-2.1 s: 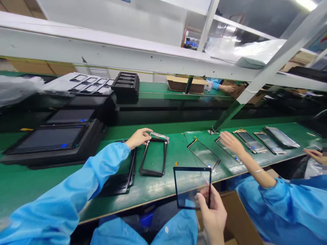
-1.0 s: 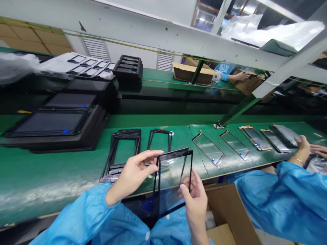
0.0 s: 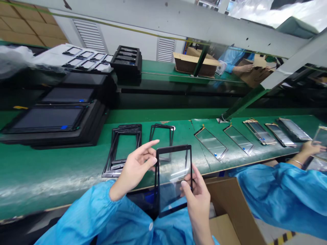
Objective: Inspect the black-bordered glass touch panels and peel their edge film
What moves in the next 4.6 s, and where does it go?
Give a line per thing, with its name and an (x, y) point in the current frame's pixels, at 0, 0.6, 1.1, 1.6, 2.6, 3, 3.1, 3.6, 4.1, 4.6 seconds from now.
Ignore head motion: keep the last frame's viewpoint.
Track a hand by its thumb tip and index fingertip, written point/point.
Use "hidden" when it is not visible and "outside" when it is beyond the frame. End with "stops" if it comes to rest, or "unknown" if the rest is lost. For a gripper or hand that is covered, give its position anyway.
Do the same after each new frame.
black-bordered glass touch panel: (175, 180) (176, 185) (172, 185) (171, 187) (192, 191) (173, 191) (172, 190) (177, 185) (174, 183) (173, 183)
thin black plastic bezel frame: (173, 179) (161, 168) (165, 170) (166, 169) (164, 167) (152, 173) (153, 175) (166, 179) (165, 174) (168, 178)
left hand: (159, 158)/(161, 144) (156, 157)/(163, 154) (155, 156)/(160, 159) (153, 155)/(161, 151) (150, 166)/(161, 170) (153, 169)/(165, 170) (154, 166)/(164, 167) (154, 159)/(158, 148) stops
right hand: (183, 180)/(191, 165) (185, 181)/(192, 167) (181, 182)/(190, 166) (179, 182)/(187, 167) (192, 196)/(210, 185) (180, 189)/(192, 174) (179, 188)/(191, 173) (185, 184)/(196, 170) (183, 182)/(192, 167) (182, 181)/(190, 167)

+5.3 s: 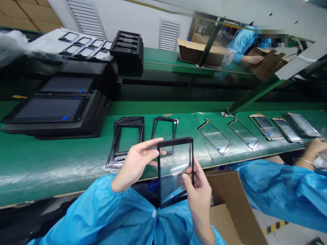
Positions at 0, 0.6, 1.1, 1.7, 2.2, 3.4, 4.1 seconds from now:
black-bordered glass touch panel: (176, 172) (173, 182) (171, 184) (168, 174) (168, 174) (165, 187) (169, 181)
thin black plastic bezel frame: (176, 171) (173, 182) (171, 184) (168, 174) (168, 174) (165, 187) (169, 181)
left hand: (162, 149)/(162, 139) (161, 158)/(162, 148) (159, 161)/(162, 150) (153, 157)/(150, 148) (149, 154)/(145, 146) (161, 161)/(163, 155) (160, 166)/(165, 155)
right hand: (185, 172)/(193, 158) (196, 158)/(194, 149) (192, 160)/(190, 156) (203, 158)/(194, 161) (203, 159)/(195, 159) (192, 158)/(183, 174) (200, 157)/(190, 153)

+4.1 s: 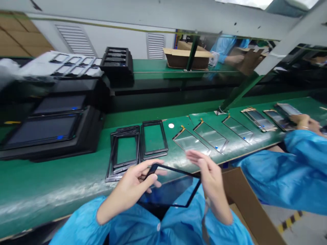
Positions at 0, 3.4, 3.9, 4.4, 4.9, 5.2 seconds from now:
black foam sheet: hidden outside (26, 127) (33, 126) stops
black-bordered glass touch panel: (191, 144) (191, 144) (194, 153) (202, 167) (196, 183) (182, 181)
thin black plastic bezel frame: (154, 138) (154, 138) (154, 138) (153, 137) (166, 154) (167, 164)

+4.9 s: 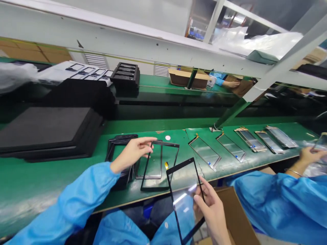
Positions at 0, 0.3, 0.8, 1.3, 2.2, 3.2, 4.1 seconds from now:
black-bordered glass touch panel: (186, 200) (169, 194) (165, 195) (159, 188) (155, 197) (148, 191) (153, 198)
thin black plastic bezel frame: (160, 166) (159, 176) (159, 179) (165, 189) (161, 200) (152, 194) (157, 201)
left hand: (153, 148)/(156, 139) (149, 164)/(153, 154) (145, 166)/(150, 156) (147, 167)/(150, 155) (148, 176)/(151, 165) (139, 174)/(140, 162) (152, 183)/(157, 180)
right hand: (195, 192)/(198, 177) (181, 187)/(185, 172) (179, 188)/(183, 173) (175, 189)/(184, 173) (182, 175)/(183, 161) (181, 177)/(174, 186) (176, 186)/(174, 183)

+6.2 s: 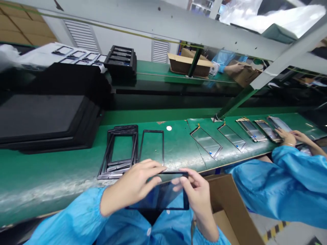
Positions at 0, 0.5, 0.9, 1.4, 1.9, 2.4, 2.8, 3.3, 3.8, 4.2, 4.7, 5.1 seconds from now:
black-bordered glass touch panel: (161, 191) (20, 109) (39, 115) stops
thin black plastic bezel frame: (161, 191) (20, 109) (39, 115) stops
black-bordered glass touch panel: (206, 142) (206, 142) (205, 141) (196, 170) (181, 182) (175, 179) (173, 181) (171, 177) (177, 194) (173, 191) (172, 181) (174, 183)
thin black plastic bezel frame: (152, 148) (152, 148) (152, 148) (151, 154) (167, 163) (169, 172) (171, 179) (172, 177) (171, 195) (167, 191) (166, 182) (165, 185)
left hand: (163, 177)/(171, 172) outside (24, 110)/(39, 112) (156, 131)/(154, 127) (157, 149)/(159, 137) (156, 157)/(159, 146) (158, 158)/(159, 146) (158, 156)/(158, 144) (157, 172)/(160, 161) (163, 185)/(173, 165) (151, 166)/(147, 155) (151, 167)/(145, 157)
right hand: (178, 176)/(175, 170) (194, 154)/(192, 150) (203, 143)/(207, 139) (203, 180)/(197, 170) (185, 178)/(191, 163) (182, 179)/(191, 161) (180, 180)/(188, 163) (179, 179)/(187, 164) (192, 166)/(188, 163) (171, 176)/(174, 162) (199, 168)/(192, 174) (201, 169)/(192, 178)

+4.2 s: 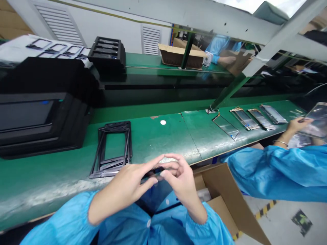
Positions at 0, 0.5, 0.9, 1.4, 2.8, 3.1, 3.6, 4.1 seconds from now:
black-bordered glass touch panel: (158, 185) (158, 176) (157, 179) (157, 184) (159, 180) (153, 172) (152, 183) outside
thin black plastic bezel frame: (158, 185) (157, 176) (157, 180) (158, 184) (158, 181) (153, 172) (155, 181) outside
left hand: (155, 180)/(164, 159) (141, 162)/(137, 151) (140, 163)/(135, 153) (155, 167)/(159, 165) (149, 165)/(152, 153) (136, 157)/(134, 146) (153, 169)/(160, 161) outside
right hand: (162, 170)/(165, 156) (191, 159)/(185, 166) (193, 160)/(185, 170) (183, 168)/(181, 165) (188, 156)/(179, 151) (182, 162)/(182, 154) (168, 168)/(169, 161) (169, 148)/(170, 146)

